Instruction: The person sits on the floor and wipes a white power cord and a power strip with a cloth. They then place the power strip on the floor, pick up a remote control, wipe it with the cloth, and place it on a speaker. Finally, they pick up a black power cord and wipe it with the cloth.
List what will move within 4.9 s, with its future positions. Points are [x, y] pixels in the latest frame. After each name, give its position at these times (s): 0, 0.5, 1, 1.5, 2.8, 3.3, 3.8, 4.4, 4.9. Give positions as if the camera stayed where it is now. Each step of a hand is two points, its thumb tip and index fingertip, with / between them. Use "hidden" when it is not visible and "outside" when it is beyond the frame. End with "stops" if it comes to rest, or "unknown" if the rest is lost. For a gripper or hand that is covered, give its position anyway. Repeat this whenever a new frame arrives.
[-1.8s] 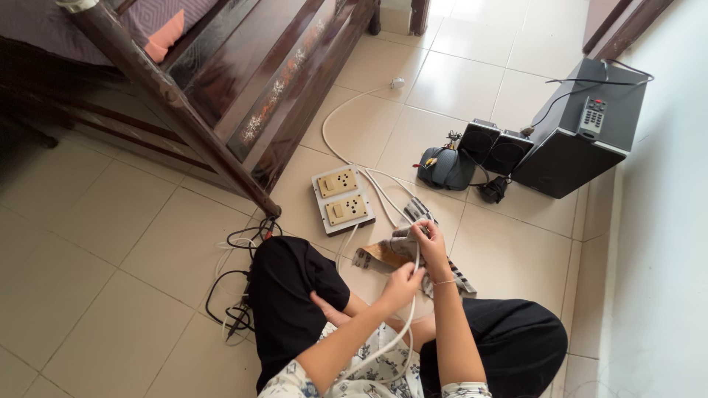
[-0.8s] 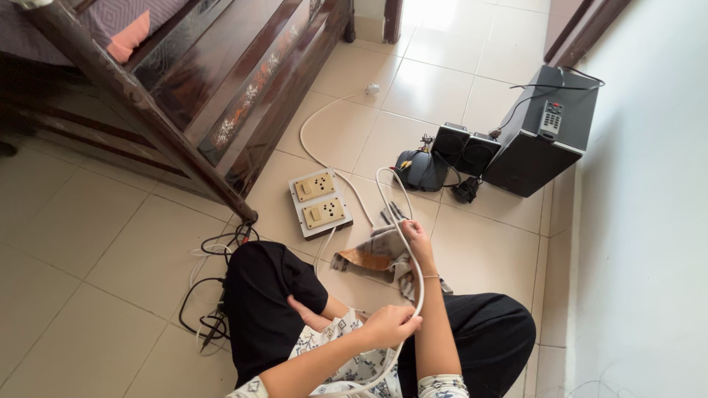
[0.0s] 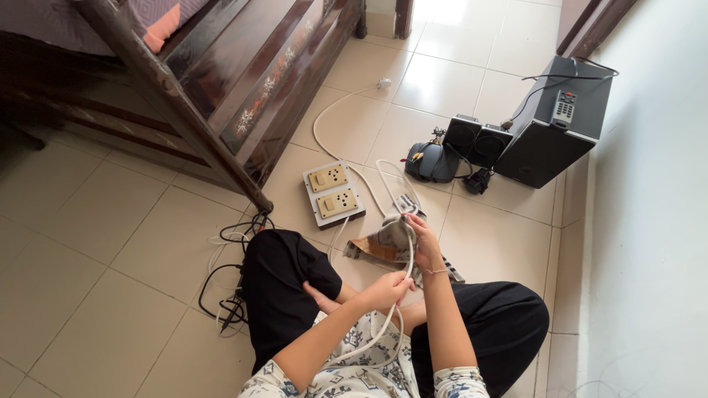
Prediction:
white power cord: [410, 260] [393, 293] [400, 234] [415, 264] [402, 226] [397, 223] stops
striped grey and brown cloth: [393, 241] [391, 237] [389, 234] [394, 243] [406, 237] [404, 238] [416, 236] [423, 235] [409, 235]
left hand: [410, 280]/[411, 290] [411, 246]/[412, 256] [399, 242]/[401, 251] [414, 286]/[411, 300] [399, 228]/[393, 233] [394, 225]/[388, 229] [368, 229]/[363, 232] [396, 232]/[394, 234] [381, 237]/[378, 239]
right hand: [409, 218]/[403, 214] [409, 217]/[406, 215] [404, 216]/[400, 217] [414, 213]/[411, 213] [419, 211]/[417, 213] [408, 214]/[407, 214] [446, 208]/[444, 208] [403, 216]/[403, 216] [433, 210]/[430, 210]

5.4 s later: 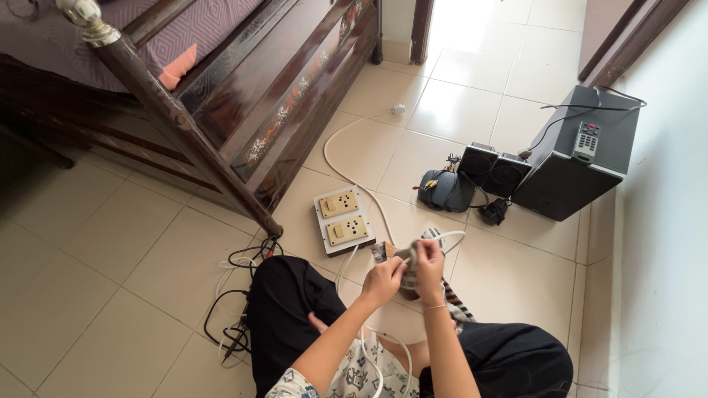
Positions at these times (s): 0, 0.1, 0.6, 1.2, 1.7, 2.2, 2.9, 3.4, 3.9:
white power cord: [407, 261] [413, 261] [393, 253] [406, 262] [415, 248] [411, 247] [392, 246] [385, 255] [393, 260]
striped grey and brown cloth: [412, 269] [419, 268] [434, 274] [422, 269] [421, 266] [419, 264] [410, 257] [406, 261] [414, 264]
left hand: [403, 266]/[401, 268] [404, 270]/[402, 272] [398, 262]/[397, 264] [389, 271]/[383, 272] [414, 251]/[412, 252] [401, 249]/[400, 249] [391, 254]/[393, 249] [399, 261]/[398, 256] [393, 264]/[392, 268]
right hand: [420, 244]/[418, 244] [436, 241]/[433, 241] [406, 248]/[405, 248] [453, 243]/[451, 243] [426, 242]/[424, 241] [438, 239]/[435, 237] [404, 253]/[407, 232] [417, 259]/[408, 240] [429, 261]/[421, 238]

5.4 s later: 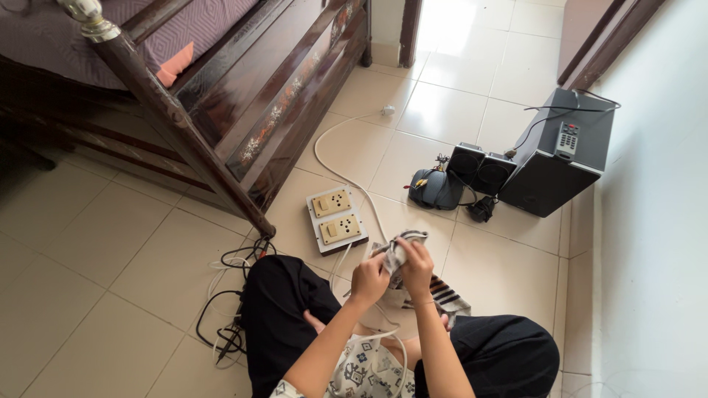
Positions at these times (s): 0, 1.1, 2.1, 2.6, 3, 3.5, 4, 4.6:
white power cord: [384, 253] [397, 245] [403, 246] [394, 233] [401, 240] [388, 236] [386, 238] [394, 244]
striped grey and brown cloth: [400, 256] [421, 268] [419, 274] [428, 270] [448, 271] [433, 274] [459, 265] [450, 283]
left hand: [391, 258]/[391, 261] [398, 249]/[395, 256] [402, 249]/[400, 254] [391, 237]/[388, 244] [395, 242]/[392, 250] [380, 241]/[379, 253] [378, 242]/[378, 255] [388, 246]/[391, 253]
right hand: [410, 255]/[402, 239] [408, 261]/[404, 239] [426, 253]/[423, 237] [446, 243]/[443, 230] [414, 244]/[412, 236] [475, 267]/[492, 275] [549, 264]/[545, 269] [412, 248]/[410, 232]

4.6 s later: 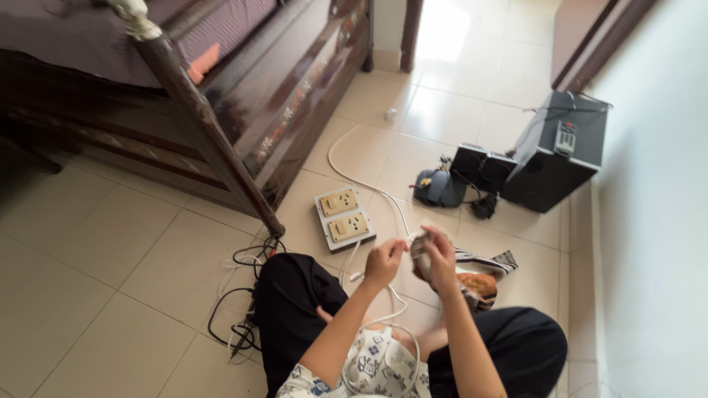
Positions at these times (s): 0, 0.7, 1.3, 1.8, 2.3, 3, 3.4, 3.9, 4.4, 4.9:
white power cord: [407, 239] [412, 241] [422, 239] [410, 242] [418, 253] [418, 259] [409, 250] [421, 252] [423, 247] [417, 245]
left hand: [402, 241]/[404, 248] [395, 232]/[396, 241] [410, 238]/[408, 250] [397, 236]/[396, 250] [417, 253]/[415, 261] [409, 258]/[408, 264] [395, 248]/[392, 252] [413, 254]/[412, 257] [412, 249]/[412, 253] [404, 246]/[401, 249]
right hand: [425, 243]/[422, 227] [439, 242]/[440, 235] [437, 239]/[438, 226] [427, 253]/[423, 237] [429, 243]/[419, 244] [438, 240]/[432, 243] [427, 235]/[430, 247] [434, 233]/[432, 245] stops

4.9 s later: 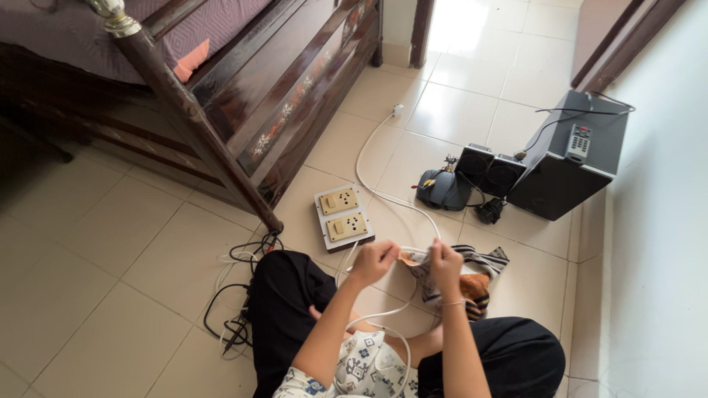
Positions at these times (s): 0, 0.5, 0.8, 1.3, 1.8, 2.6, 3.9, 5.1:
white power cord: [413, 250] [398, 257] [404, 257] [409, 251] [413, 250] [411, 259] stops
left hand: [398, 251]/[396, 253] [389, 252]/[387, 256] [397, 252]/[394, 261] [407, 250]/[405, 260] [410, 254]/[411, 255] [404, 252]/[405, 265] [414, 269]/[410, 275] [420, 266]/[422, 264]
right hand: [435, 240]/[432, 251] [410, 241]/[408, 250] [415, 240]/[417, 251] [415, 246]/[417, 256] [421, 243]/[424, 250] [425, 239]/[425, 246] [422, 251]/[418, 260] [420, 248]/[425, 255]

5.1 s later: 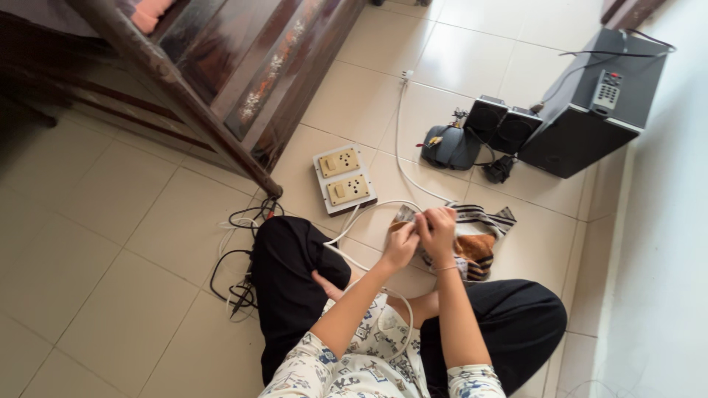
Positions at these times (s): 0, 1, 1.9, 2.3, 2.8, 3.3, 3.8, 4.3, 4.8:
white power cord: [414, 223] [416, 224] [417, 228] [394, 214] [427, 227] [415, 229] [410, 230] [415, 233] [408, 227]
left hand: [420, 232]/[422, 229] [411, 223]/[410, 231] [399, 231]/[397, 241] [376, 200]/[376, 205] [420, 227]/[413, 238] [402, 225]/[398, 244] [404, 230]/[395, 232] [412, 235]/[402, 248] [387, 226]/[389, 240]
right hand: [420, 213]/[426, 220] [423, 208]/[425, 219] [452, 201]/[448, 218] [435, 204]/[434, 212] [453, 201]/[450, 219] [449, 203]/[441, 218] [422, 209]/[424, 220] [428, 210]/[428, 223] [456, 204]/[450, 220]

